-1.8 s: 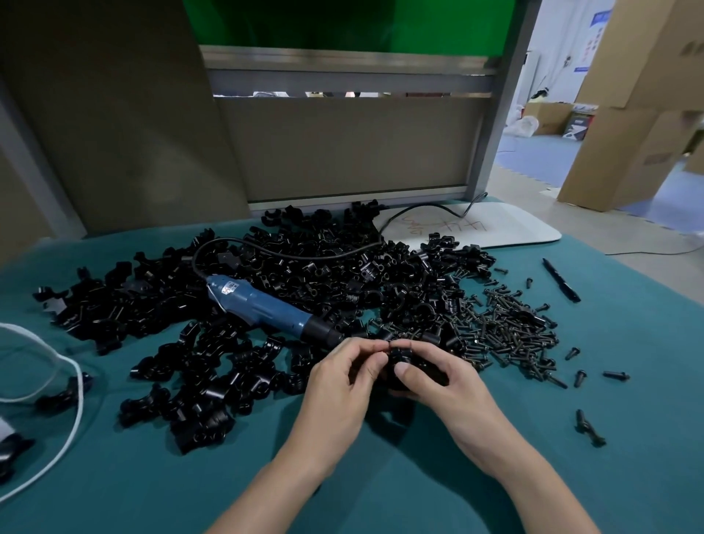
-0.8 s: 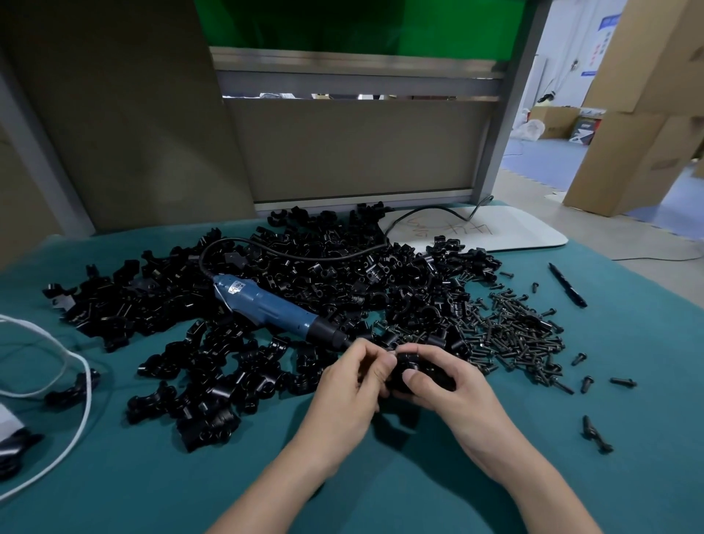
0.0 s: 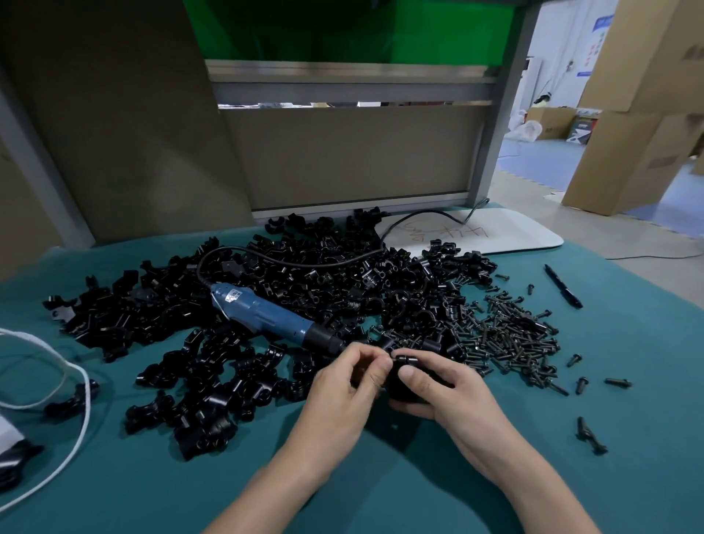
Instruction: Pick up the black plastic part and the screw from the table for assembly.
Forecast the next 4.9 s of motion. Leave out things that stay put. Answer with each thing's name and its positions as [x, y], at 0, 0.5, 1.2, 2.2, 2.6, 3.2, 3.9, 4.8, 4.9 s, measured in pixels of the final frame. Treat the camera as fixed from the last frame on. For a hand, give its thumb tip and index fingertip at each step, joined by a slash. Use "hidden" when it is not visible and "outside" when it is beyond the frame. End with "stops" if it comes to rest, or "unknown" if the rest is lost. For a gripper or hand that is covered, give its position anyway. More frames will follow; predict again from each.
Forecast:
blue electric screwdriver: [275, 318] [275, 318] [275, 318] [275, 318] [275, 318] [275, 318] [275, 318] [287, 287] [291, 287]
black plastic clamp part: [409, 377] [458, 346] [438, 358] [414, 374] [413, 374] [414, 374] [413, 376] [426, 364] [427, 360]
small dark screw: hidden hidden [376, 356] [390, 376] hidden hidden hidden hidden hidden
left hand: [387, 354]/[391, 358] [373, 322]/[369, 319] [379, 365]/[380, 347] [402, 385]/[402, 375] [399, 383]/[404, 379] [401, 375]/[395, 387] [399, 386]/[393, 391] [287, 265]/[282, 272] [280, 255]/[283, 265]
right hand: [403, 368]/[390, 352] [467, 331]/[444, 325] [442, 337]/[420, 336] [414, 352]/[394, 347] [413, 352]/[394, 347] [413, 354]/[394, 349] [413, 361]/[392, 351] [426, 346]/[408, 334] [428, 344]/[413, 332]

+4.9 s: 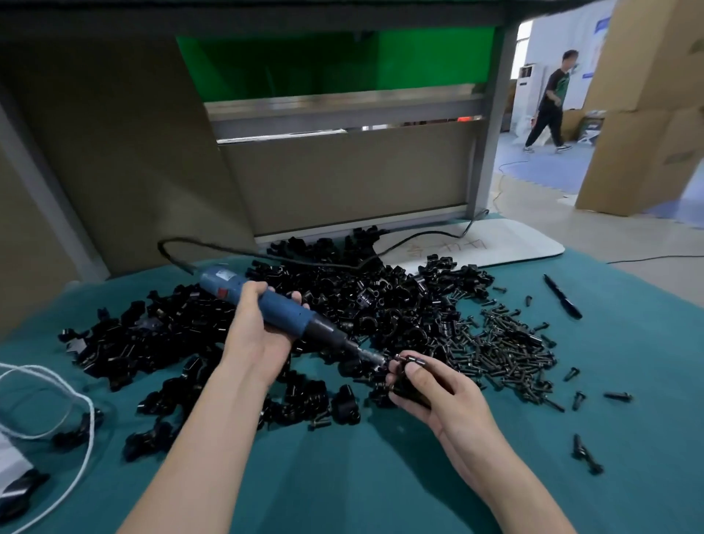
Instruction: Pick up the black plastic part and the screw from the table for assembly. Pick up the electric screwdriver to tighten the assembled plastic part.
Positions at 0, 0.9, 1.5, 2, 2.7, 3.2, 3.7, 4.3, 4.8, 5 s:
blue electric screwdriver: [280, 312] [284, 341] [288, 342] [289, 343] [286, 337] [275, 338] [263, 332] [261, 325] [267, 330] [270, 331]
black plastic clamp part: [411, 380] [409, 385] [406, 389] [405, 391] [404, 392] [386, 405] [393, 398] [395, 393] [394, 401] [393, 401]
left hand: [270, 282]/[273, 290] [283, 308]/[280, 319] [289, 313]/[283, 321] [294, 315]/[284, 322] [287, 310]/[285, 319] [259, 302]/[268, 319] [222, 295]/[257, 305] [223, 273]/[249, 296] [250, 285]/[254, 300] [253, 290]/[257, 302]
right hand: [410, 364]/[398, 352] [393, 378]/[387, 359] [386, 392]/[383, 368] [384, 397]/[381, 367] [375, 405]/[375, 378] [363, 418]/[357, 393] [366, 410]/[366, 373] [363, 406]/[374, 380] [365, 408]/[367, 400] [367, 404]/[367, 396]

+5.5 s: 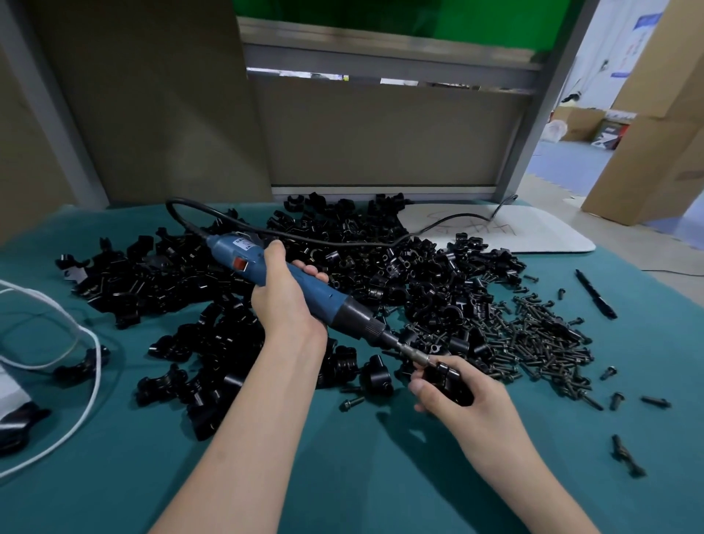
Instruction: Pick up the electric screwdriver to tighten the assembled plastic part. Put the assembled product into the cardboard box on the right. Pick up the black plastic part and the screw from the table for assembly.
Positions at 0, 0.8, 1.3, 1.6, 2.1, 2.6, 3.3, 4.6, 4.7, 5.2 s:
blue electric screwdriver: [307, 290] [305, 291] [275, 293] [299, 294] stops
black plastic clamp part: [447, 382] [447, 383] [449, 377] [452, 378] [435, 397] [426, 384] [424, 389] [427, 391] [426, 388] [426, 396]
left hand: [288, 241]/[291, 260] [244, 248]/[291, 261] [228, 250]/[249, 272] [306, 247]/[275, 234] [412, 373]/[421, 386] [399, 362]/[405, 374] [403, 371]/[411, 369] [400, 377]/[398, 373] [399, 365]/[396, 380] [397, 381]/[400, 387]
right hand: [417, 385]/[413, 374] [409, 384]/[410, 378] [421, 380]/[420, 355] [423, 376]/[432, 360] [397, 404]/[420, 384] [418, 394]/[409, 353] [421, 381]/[404, 364] [416, 394]/[403, 372] [417, 395]/[403, 368] [414, 399]/[401, 373]

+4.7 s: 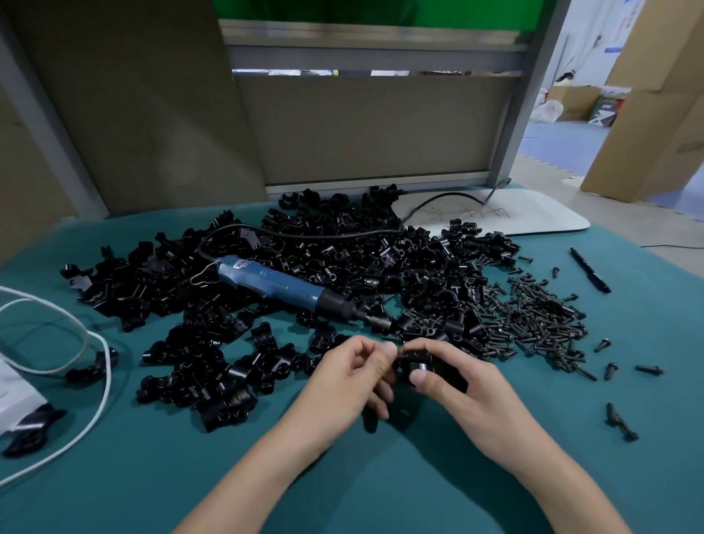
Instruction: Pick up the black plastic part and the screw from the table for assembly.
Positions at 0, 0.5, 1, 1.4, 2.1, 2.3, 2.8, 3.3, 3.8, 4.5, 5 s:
black plastic clamp part: [421, 368] [422, 375] [424, 370] [421, 380] [409, 368] [409, 364] [410, 372] [422, 364] [422, 367] [456, 343] [539, 329]
left hand: [394, 348]/[392, 363] [393, 363]/[397, 369] [395, 354]/[398, 363] [392, 366]/[390, 380] [396, 346]/[399, 351] [397, 343]/[401, 342] [379, 362]/[384, 365] [395, 350]/[396, 341] [394, 355]/[398, 352] [380, 340]/[383, 347] [434, 313]/[437, 306]
right hand: [412, 375]/[398, 350] [409, 378]/[396, 354] [411, 378]/[401, 350] [404, 392]/[392, 363] [413, 348]/[391, 341] [405, 350]/[387, 338] [399, 369]/[387, 348] [402, 369]/[398, 344] [403, 371]/[396, 347] [446, 340]/[435, 319] [552, 310]/[537, 310]

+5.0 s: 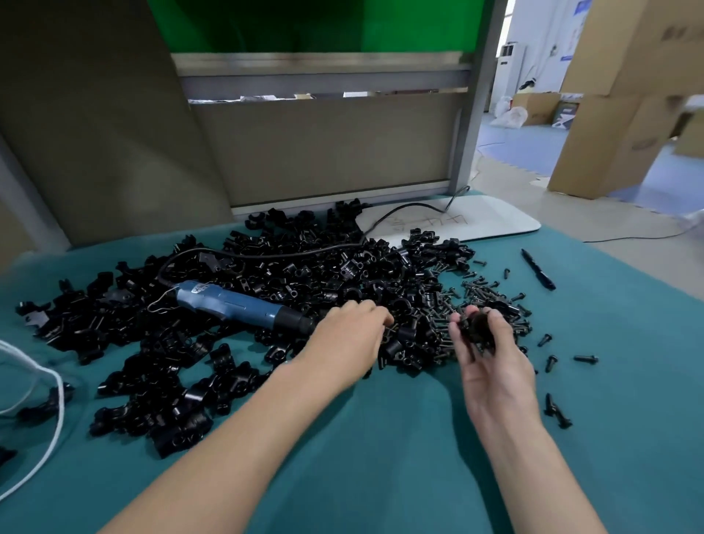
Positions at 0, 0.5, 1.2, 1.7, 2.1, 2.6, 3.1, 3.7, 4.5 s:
black plastic clamp part: [479, 329] [488, 332] [409, 343] [374, 368] [374, 370] [372, 373] [367, 379] stops
small dark screw: hidden hidden hidden [339, 352] [354, 361] [348, 357] [345, 359] hidden hidden
left hand: [384, 322]/[389, 314] [398, 336]/[389, 344] [353, 327]/[356, 311] [331, 359]/[337, 341] [345, 367]/[355, 359] [342, 364]/[345, 352] [345, 365]/[346, 369] [342, 364]/[346, 381] [340, 373]/[344, 388]
right hand: [488, 311]/[475, 312] [499, 312]/[489, 312] [412, 327]/[397, 319] [361, 351]/[354, 339] [358, 366]/[353, 346] [357, 373]/[356, 350] [350, 381]/[347, 360] [349, 385]/[346, 361] [348, 395]/[345, 364]

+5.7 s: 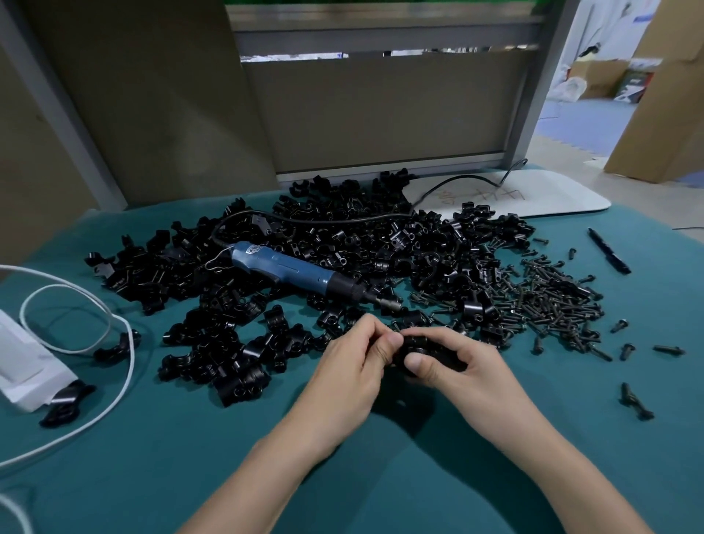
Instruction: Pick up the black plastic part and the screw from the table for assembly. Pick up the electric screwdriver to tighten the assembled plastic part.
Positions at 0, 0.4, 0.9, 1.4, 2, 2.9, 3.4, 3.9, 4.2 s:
blue electric screwdriver: [304, 274] [304, 274] [307, 273] [310, 247] [330, 256] [330, 263] [336, 275] stops
black plastic clamp part: [424, 355] [443, 330] [460, 329] [464, 323] [461, 318] [467, 319] [468, 324] stops
left hand: [398, 331]/[395, 354] [373, 279]/[375, 286] [309, 251]/[287, 266] [309, 208]/[309, 224] [324, 218]/[323, 235] [333, 232]/[327, 244] [335, 250]/[332, 257] stops
right hand: [408, 360]/[397, 337] [427, 329]/[419, 308] [437, 329]/[438, 309] [440, 321]/[442, 309] [429, 321]/[435, 300] [433, 321]/[443, 303] [437, 329]/[443, 302] [441, 332]/[443, 305] [430, 340]/[441, 310]

